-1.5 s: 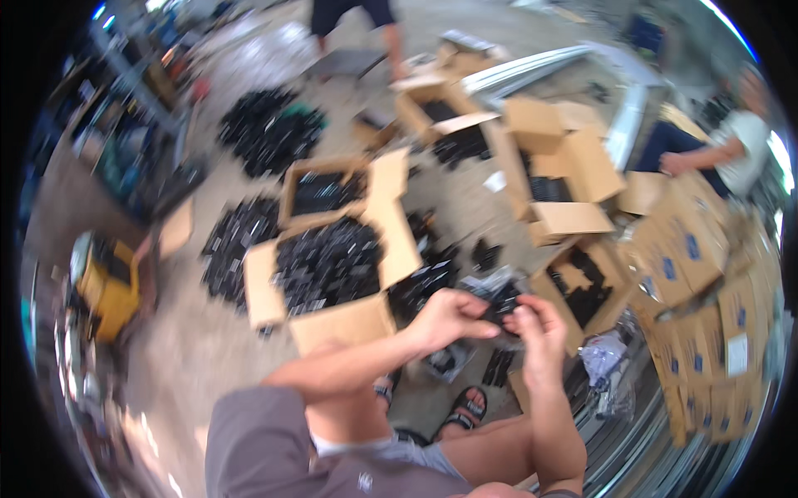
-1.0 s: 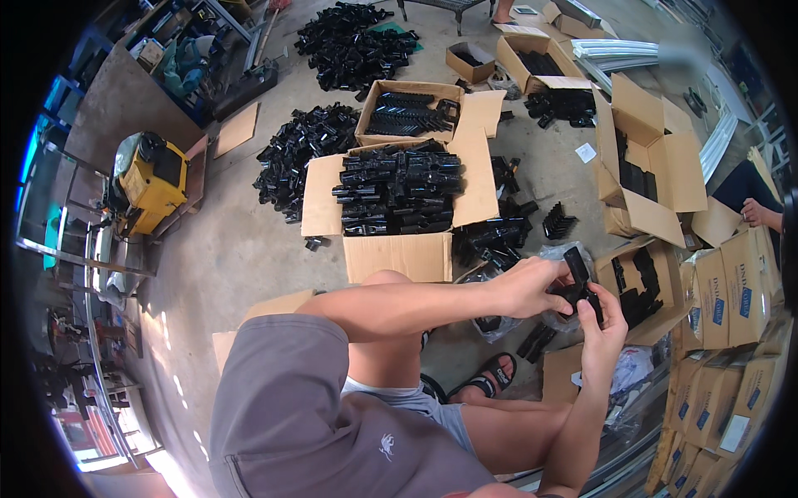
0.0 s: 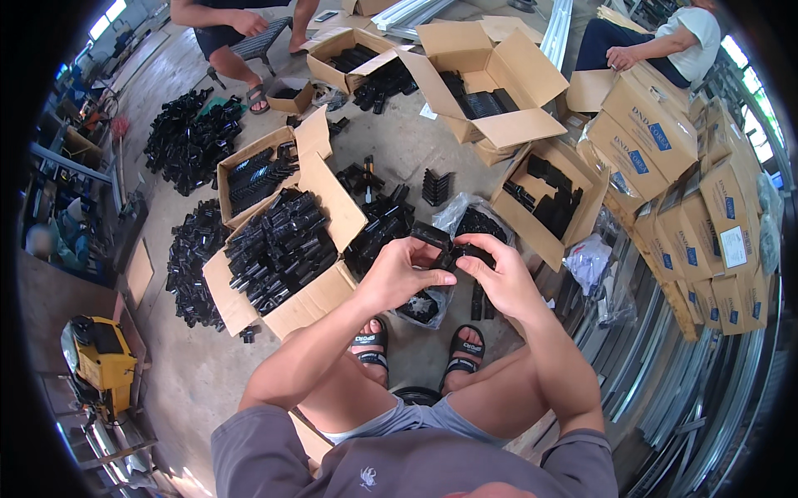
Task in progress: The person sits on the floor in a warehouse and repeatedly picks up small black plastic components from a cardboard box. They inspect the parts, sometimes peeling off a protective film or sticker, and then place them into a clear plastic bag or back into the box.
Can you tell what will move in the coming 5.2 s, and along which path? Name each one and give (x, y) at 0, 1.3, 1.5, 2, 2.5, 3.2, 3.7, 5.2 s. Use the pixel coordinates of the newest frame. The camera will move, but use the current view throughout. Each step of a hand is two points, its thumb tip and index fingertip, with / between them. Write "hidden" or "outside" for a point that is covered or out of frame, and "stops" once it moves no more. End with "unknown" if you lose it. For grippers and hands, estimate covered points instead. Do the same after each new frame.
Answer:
black hinge assembly: (449, 251) (441, 248) (424, 237) (406, 252) (392, 232) (444, 251) (445, 255) (449, 234)
left hand: (450, 280)/(442, 258) (442, 267)/(442, 258) (427, 252)/(425, 246) (400, 267)/(395, 245) (401, 262)/(393, 235) (431, 269)/(422, 237) (433, 272)/(426, 240) (442, 257)/(440, 228)
right hand: (459, 261)/(459, 242) (483, 216)/(474, 219) (489, 237)/(491, 237) (486, 247)/(487, 247) (486, 246)/(484, 245) (455, 254)/(454, 243) (450, 256)/(448, 250) (466, 259)/(461, 237)

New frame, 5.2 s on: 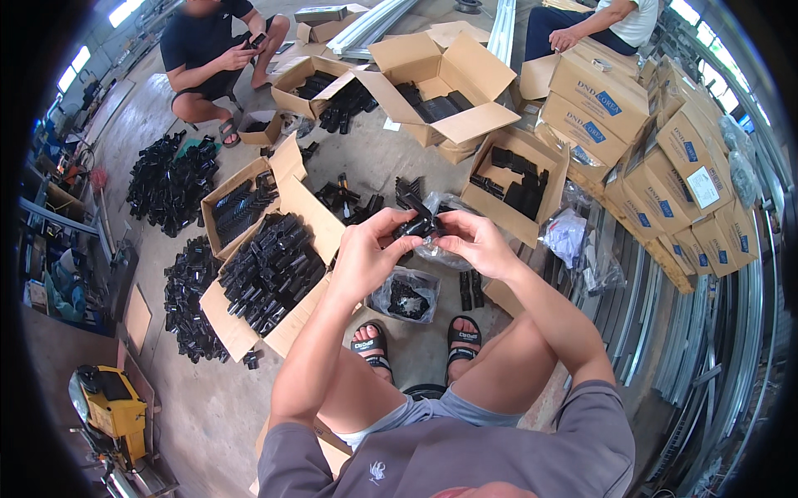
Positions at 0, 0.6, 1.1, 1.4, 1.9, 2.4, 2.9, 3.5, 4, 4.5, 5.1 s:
black hinge assembly: (420, 222) (429, 226) (426, 225) (406, 195) (365, 187) (376, 187) (382, 188) (419, 196) stops
left hand: (416, 241)/(411, 218) (425, 248)/(420, 224) (420, 241)/(418, 218) (398, 216)/(396, 200) (354, 201)/(360, 192) (365, 204)/(369, 193) (367, 200)/(370, 189) (412, 218)/(408, 198) (419, 222)/(409, 199) stops
right hand: (439, 241)/(432, 224) (443, 237)/(435, 220) (444, 230)/(438, 219) (464, 186)/(433, 203) (414, 307)/(413, 305) (416, 313)/(414, 310) (407, 216)/(408, 212) (440, 207)/(439, 197) stops

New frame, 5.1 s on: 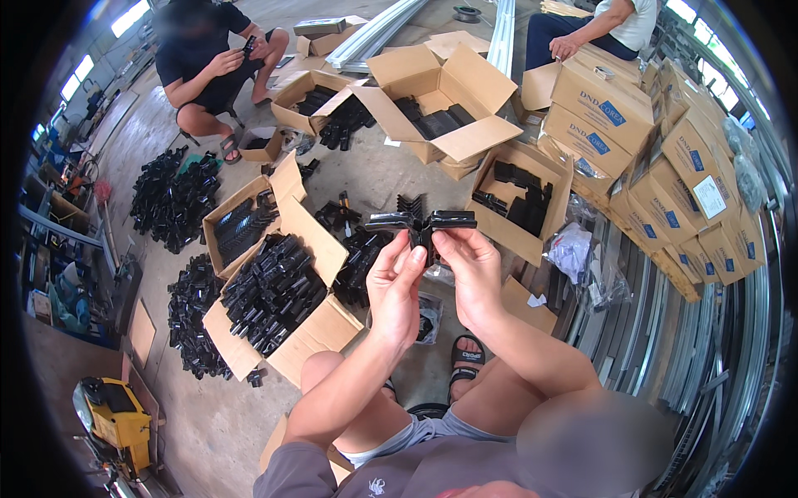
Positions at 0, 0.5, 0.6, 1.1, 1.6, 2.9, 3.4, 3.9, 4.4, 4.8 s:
black hinge assembly: (420, 228) (416, 230) (419, 227) (417, 227) (417, 228) (418, 229) (422, 230) (422, 238) (429, 247) (440, 254)
left hand: (416, 254)/(406, 230) (415, 254)/(403, 232) (418, 254)/(406, 231) (417, 254)/(405, 233) (416, 254)/(405, 233) (417, 255)/(405, 233) (421, 256)/(408, 235) (432, 262)/(425, 247) (438, 272)/(435, 259) (448, 285)/(446, 271)
right hand: (438, 237)/(438, 226) (434, 244)/(432, 231) (436, 245)/(435, 229) (435, 243)/(432, 229) (436, 243)/(433, 230) (436, 245)/(433, 232) (441, 243)/(438, 230) (445, 246)/(444, 235) (470, 233)/(465, 211) (457, 242)/(457, 229)

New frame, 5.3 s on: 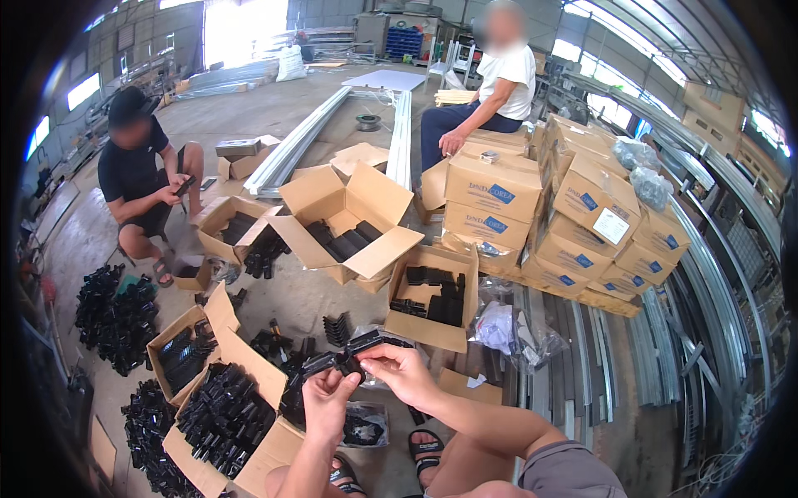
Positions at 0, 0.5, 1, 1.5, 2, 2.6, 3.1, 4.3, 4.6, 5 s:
black hinge assembly: (345, 357) (350, 355) (352, 353) (341, 354) (319, 350) (331, 355) (320, 356) (335, 366) (354, 371) (354, 384)
long black plastic cover piece: (411, 409) (411, 409) (411, 409) (411, 409) (411, 409) (411, 409) (403, 407) (397, 368) (378, 321) (373, 330)
left hand: (359, 378)/(352, 365) (360, 375)/(345, 367) (362, 373)/(344, 361) (351, 373)/(332, 364) (331, 369)/(327, 357) (346, 375)/(343, 365) (335, 374)/(329, 360) (349, 384)/(342, 366) (366, 393)/(361, 374) (363, 403)/(360, 386)
right hand: (364, 366)/(358, 354) (368, 362)/(363, 353) (371, 361)/(367, 353) (366, 358)/(363, 354) (369, 381)/(369, 376) (420, 417)/(427, 409) (418, 421)/(429, 409) (422, 373)/(427, 363) (419, 331)/(411, 315) (408, 339)/(398, 315)

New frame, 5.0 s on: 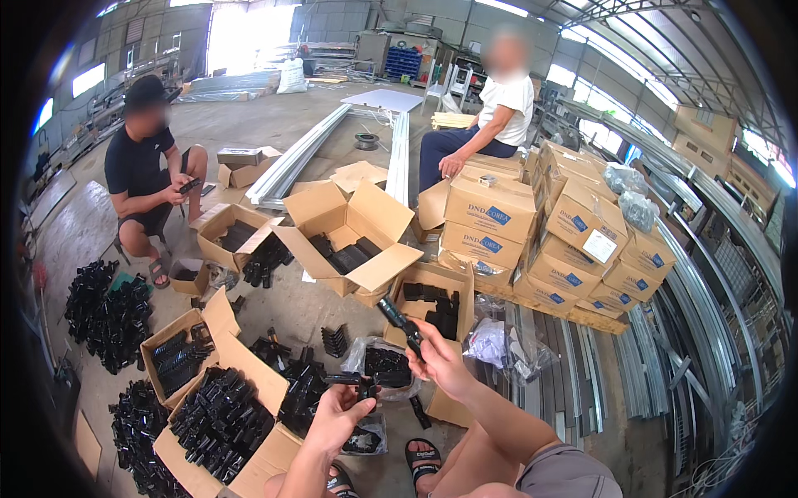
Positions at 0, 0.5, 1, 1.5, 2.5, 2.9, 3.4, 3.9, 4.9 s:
black hinge assembly: (365, 385) (377, 383) (376, 388) (377, 389) (390, 397) (386, 400) (390, 403) (398, 414) (390, 390)
long black plastic cover piece: (403, 324) (395, 353) (400, 358) (397, 361) (402, 374) (395, 378) (398, 369) (405, 384) (411, 352)
left hand: (375, 403)/(371, 387) (384, 404)/(379, 390) (381, 405)/(377, 388) (384, 403)/(378, 391) (395, 416)/(387, 405) (396, 417)/(389, 404) (405, 412)/(379, 359) (417, 422)/(389, 407) (409, 410)/(371, 396)
right hand: (419, 342)/(407, 321) (406, 376)/(394, 355) (406, 385)/(390, 364) (406, 382)/(393, 364) (402, 393)/(402, 377) (397, 402)/(398, 385) (401, 404)/(406, 388) (408, 405)/(406, 393) (404, 383)/(397, 362)

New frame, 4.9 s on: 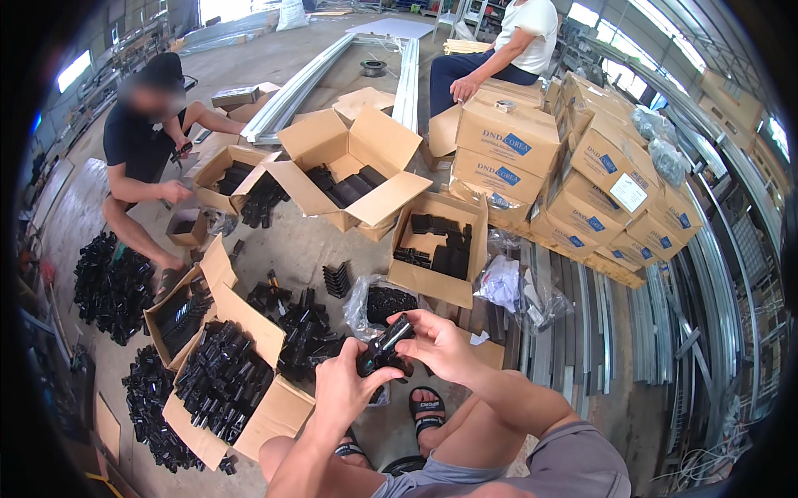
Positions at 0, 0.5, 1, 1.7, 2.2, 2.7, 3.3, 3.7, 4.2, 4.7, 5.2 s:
black hinge assembly: (383, 350) (385, 353) (384, 352) (376, 353) (377, 350) (308, 330) (297, 331) (302, 328) (326, 335) (345, 354) (344, 350)
long black plastic cover piece: (385, 342) (387, 345) (386, 347) (378, 350) (380, 346) (309, 328) (298, 329) (302, 326) (326, 333) (345, 353) (345, 347)
left hand: (404, 374)/(363, 356) (405, 378)/(363, 349) (398, 359)/(382, 335) (388, 365)/(379, 344) (385, 364)/(376, 346) (322, 336)/(305, 319) (306, 338)/(288, 320) (310, 337)/(294, 319) (339, 347)/(315, 325) (361, 361)/(338, 338) (352, 359)/(337, 341)
right hand: (399, 344)/(392, 317) (399, 350)/(395, 319) (398, 345)/(395, 325) (391, 346)/(387, 328) (389, 351)/(385, 322) (406, 314)/(409, 313) (400, 319)/(398, 317) (404, 314)/(401, 311) (349, 309)/(346, 301) (359, 343)/(357, 338) (368, 332)/(364, 327)

